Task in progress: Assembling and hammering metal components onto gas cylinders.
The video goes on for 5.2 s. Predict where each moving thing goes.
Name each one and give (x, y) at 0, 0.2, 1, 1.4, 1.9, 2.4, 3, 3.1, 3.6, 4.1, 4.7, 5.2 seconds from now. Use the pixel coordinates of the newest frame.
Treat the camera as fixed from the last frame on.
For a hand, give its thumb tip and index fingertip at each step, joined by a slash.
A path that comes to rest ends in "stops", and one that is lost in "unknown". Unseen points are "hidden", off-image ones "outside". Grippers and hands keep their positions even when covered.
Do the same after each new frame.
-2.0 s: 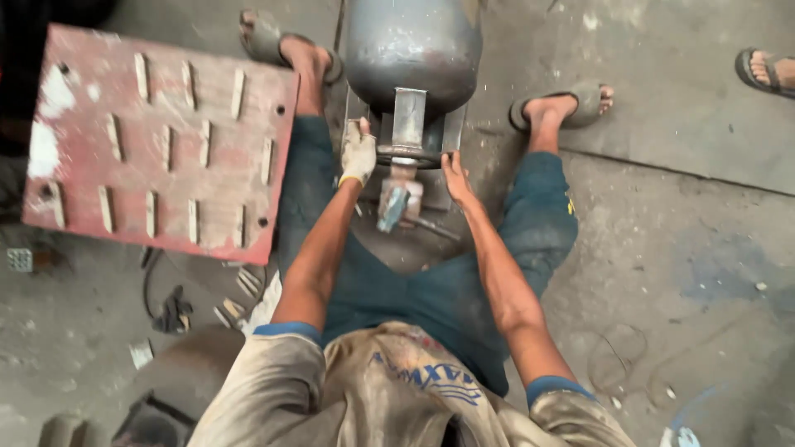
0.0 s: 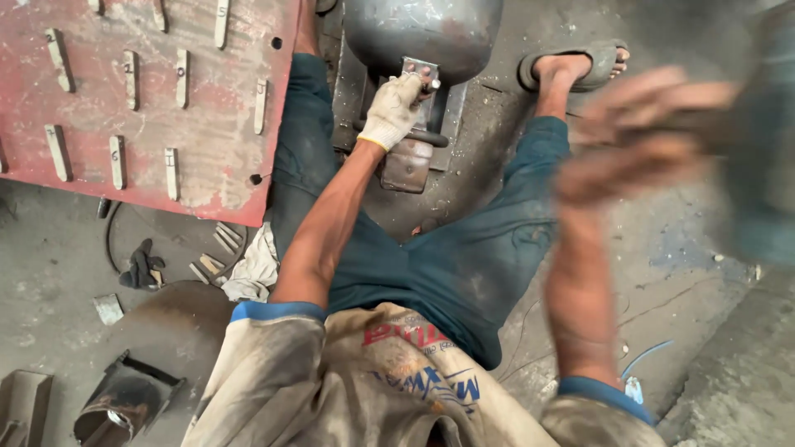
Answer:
hammer: (739, 137) (472, 109) (452, 172) (437, 179) (442, 184) (718, 146) (427, 191) (420, 198) (415, 217) (430, 223) (437, 184) (453, 103)
gray gas cylinder marked 208: (422, 31) (422, 31) (422, 31) (422, 31) (422, 31) (422, 31) (422, 31) (422, 31) (422, 31) (437, 65) (452, 8) (456, 1)
steel punch marked N: (431, 84) (431, 85) (239, 160) stops
steel punch marked H: (171, 174) (171, 174) (171, 174) (223, 150) (448, 101) (444, 93) (253, 147) (193, 174) (190, 165) stops
left hand: (418, 97)/(429, 79) (417, 98)/(428, 74) (233, 180)/(204, 153) (216, 165)/(210, 143) (426, 118)/(445, 94) (432, 113)/(443, 89) (261, 152)/(247, 133) (200, 187)/(181, 177) (349, 105)/(348, 105) (365, 118)/(381, 139) (364, 84)/(371, 95) (377, 79)/(371, 82)
right hand: (646, 119)/(611, 99) (456, 123)/(461, 128) (447, 186)/(445, 202) (436, 192)/(436, 207) (441, 197)/(443, 214) (540, 122)/(530, 116) (423, 201)/(426, 203) (421, 207)/(425, 211) (418, 220)/(424, 220) (428, 220)/(431, 224) (438, 200)/(435, 211) (458, 115)/(460, 123)

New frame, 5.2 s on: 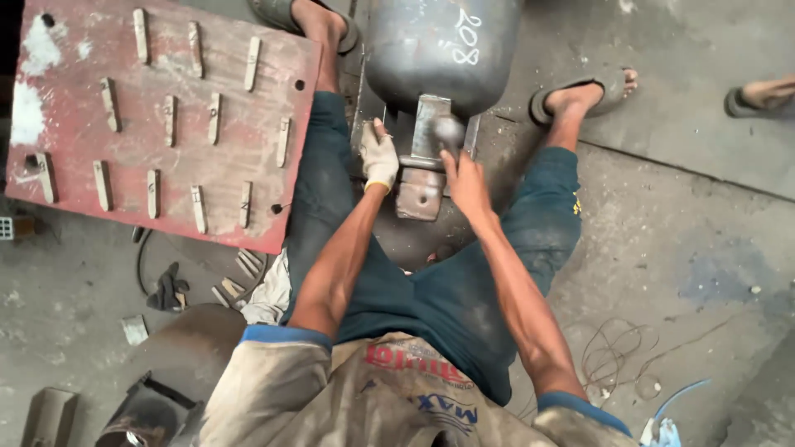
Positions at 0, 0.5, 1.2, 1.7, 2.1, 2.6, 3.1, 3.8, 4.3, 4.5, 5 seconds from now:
hammer: (447, 140) (431, 212) (430, 214) (581, 94) (451, 132) (431, 200) (436, 203) (437, 192) (606, 108) (443, 162) (440, 199)
gray gas cylinder marked 208: (441, 50) (400, 53) stops
steel punch marked 5: (252, 63) (252, 63) (388, 80) (425, 109) (415, 108) (294, 56) (261, 78) stops
steel punch marked 4: (196, 50) (196, 50) (196, 50) (196, 50) (196, 50) (196, 50) (209, 56) (417, 111) (418, 113) (407, 125) (236, 61)
steel punch marked 3: (142, 36) (142, 36) (142, 36) (142, 36) (142, 36) (142, 36) (142, 36) (142, 36) (142, 36) (142, 36) (160, 51)
left hand: (377, 122)/(373, 125) (362, 130)/(349, 115) (396, 92)/(393, 80) (416, 123)/(427, 109) (412, 129)/(421, 106) (309, 79)/(299, 69) (211, 70)/(196, 55) (414, 125)/(422, 105) (414, 127)/(426, 112) (411, 130)/(416, 105) (256, 67)/(242, 49)
right hand: (452, 151)/(456, 158) (425, 227)/(431, 228) (429, 230)/(426, 237) (562, 146)/(546, 151) (444, 154)/(447, 147) (427, 215)/(432, 220) (432, 217)/(436, 226) (437, 206)/(438, 221) (462, 143)/(472, 140) (439, 172)/(443, 169) (439, 216)/(443, 233)

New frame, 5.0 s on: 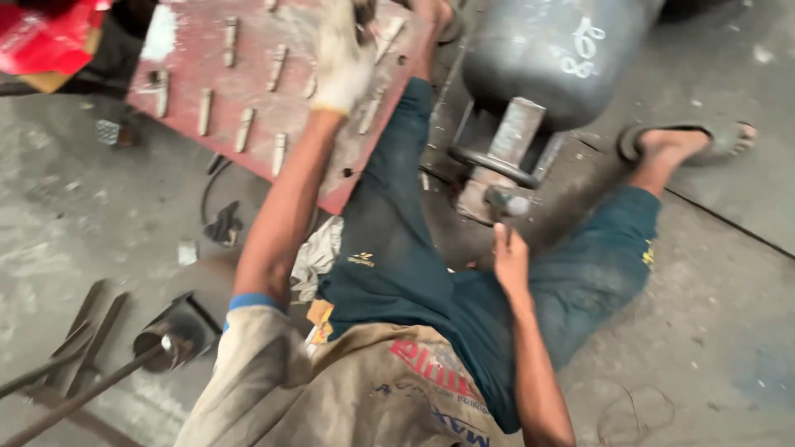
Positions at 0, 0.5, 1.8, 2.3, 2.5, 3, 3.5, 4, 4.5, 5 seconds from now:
hammer: (506, 209) (508, 219) (599, 145) (495, 210) (511, 214) (505, 213) (495, 218) (509, 212) outside (520, 207)
steel punch marked 4: (364, 19) (333, 24) stops
steel punch marked 3: outside outside (522, 129) (407, 59) (366, 44) (261, 7) stops
steel punch marked 1: (231, 41) (231, 41) (231, 41) (231, 41) (231, 41) (225, 42) (220, 42) (525, 139) (528, 144) (477, 103)
left hand: (368, 24)/(360, 2) (285, 3)/outside (501, 137)/(517, 123) (421, 62)/(416, 40) unknown
right hand: (499, 226)/(497, 243) (501, 237)/(497, 253) (547, 153)/(558, 166) (491, 224)/(490, 235) (504, 231)/(504, 247) (499, 230)/(498, 247) (490, 236)/(491, 244) (503, 231)/(496, 248) (712, 253)/(680, 228) (515, 218)/(506, 237)

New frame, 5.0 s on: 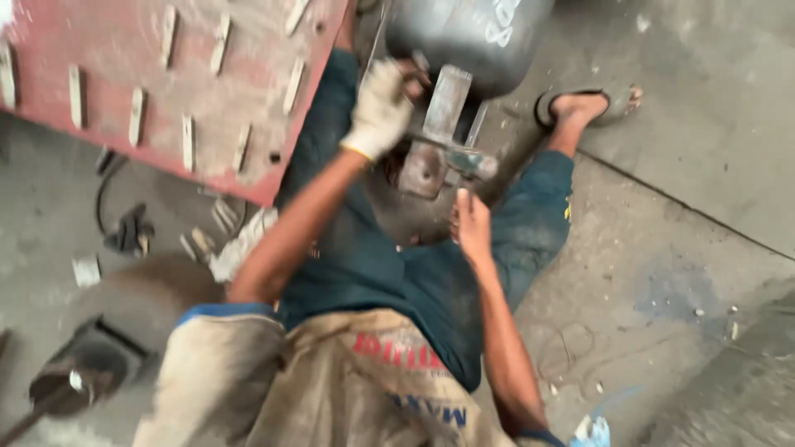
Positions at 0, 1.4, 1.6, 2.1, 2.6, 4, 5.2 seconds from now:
hammer: (468, 173) (430, 183) (442, 182) (751, 262) (439, 176) (432, 195) (735, 152)
steel punch marked 1: (417, 66) (90, 15) stops
steel punch marked 0: (221, 43) (431, 100) (465, 106) (454, 105) (415, 77) (215, 60) (215, 60)
steel punch marked 8: (7, 75) (7, 75) (7, 75) (7, 75) (7, 75) (45, 13) (460, 122)
left hand: (409, 83)/(415, 67) (417, 96)/(420, 81) (438, 115)/(457, 98) (433, 116)/(450, 99) (406, 93)/(407, 75) (85, 53)/(81, 35) (437, 128)/(451, 117)
right hand: (465, 184)/(458, 204) (427, 198)/(424, 200) (438, 196)/(439, 202) (600, 197)/(579, 175) (443, 193)/(437, 203) (428, 211)/(429, 208) (651, 199)/(621, 182)

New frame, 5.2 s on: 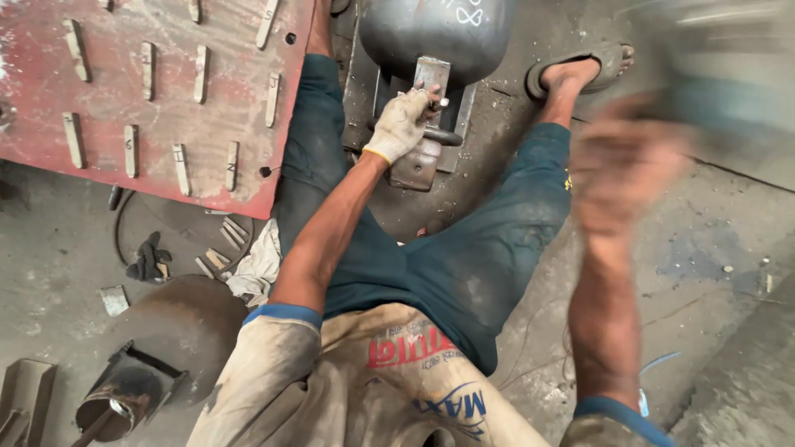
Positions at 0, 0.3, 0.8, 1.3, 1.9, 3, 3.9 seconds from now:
hammer: (708, 87) (471, 121) (418, 172) (434, 174) (426, 181) (481, 144) (393, 188)
steel punch marked 8: (441, 103) (433, 101) (188, 101) (28, 109) (28, 134) stops
steel punch marked J: (272, 99) (272, 99) (272, 99) (272, 99) (300, 86) (448, 113) hidden
left hand: (426, 115)/(438, 101) (421, 118)/(434, 101) (219, 110)/(202, 94) (49, 116)/(0, 96) (312, 101)/(299, 84) (441, 126)/(446, 115) (308, 133)/(290, 111)
right hand: (631, 148)/(602, 136) (472, 147)/(473, 142) (421, 188)/(425, 194) (438, 189)/(442, 199) (423, 198)/(424, 202) (478, 161)/(483, 164) (447, 180)/(461, 169)

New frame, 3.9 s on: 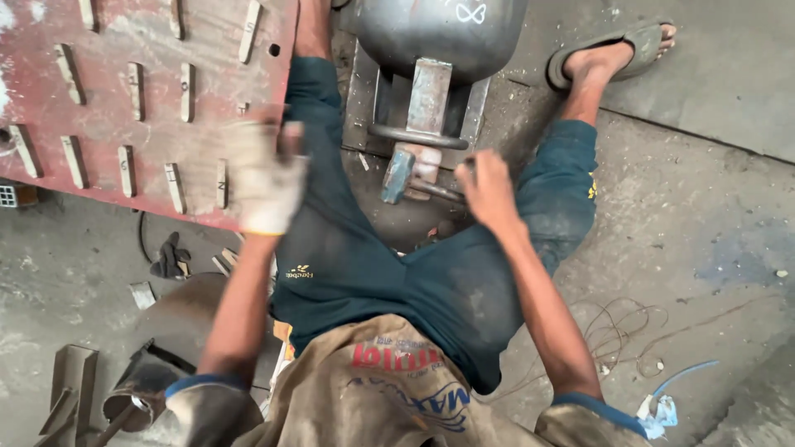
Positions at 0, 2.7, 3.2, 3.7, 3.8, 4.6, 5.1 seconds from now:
left hand: (299, 128)/(279, 107) (357, 38)/(367, 41) outside outside outside outside (380, 36)/(375, 33)

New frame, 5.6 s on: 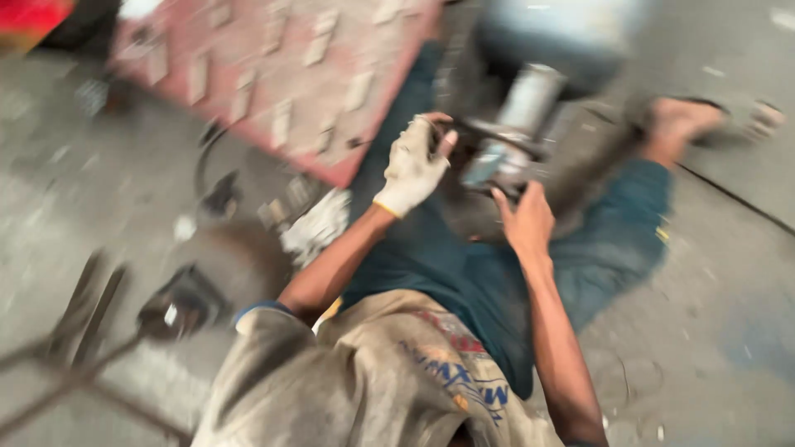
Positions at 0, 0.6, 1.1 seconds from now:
hammer: (491, 174) (488, 193) (503, 192)
steel punch marked N: (325, 137) (321, 166) (526, 99)
left hand: (448, 133)/(440, 116) (323, 174)/(316, 162) (514, 105)/(524, 89)
right hand: (498, 190)/(528, 184) (476, 210)/(481, 215) (488, 213)/(485, 223)

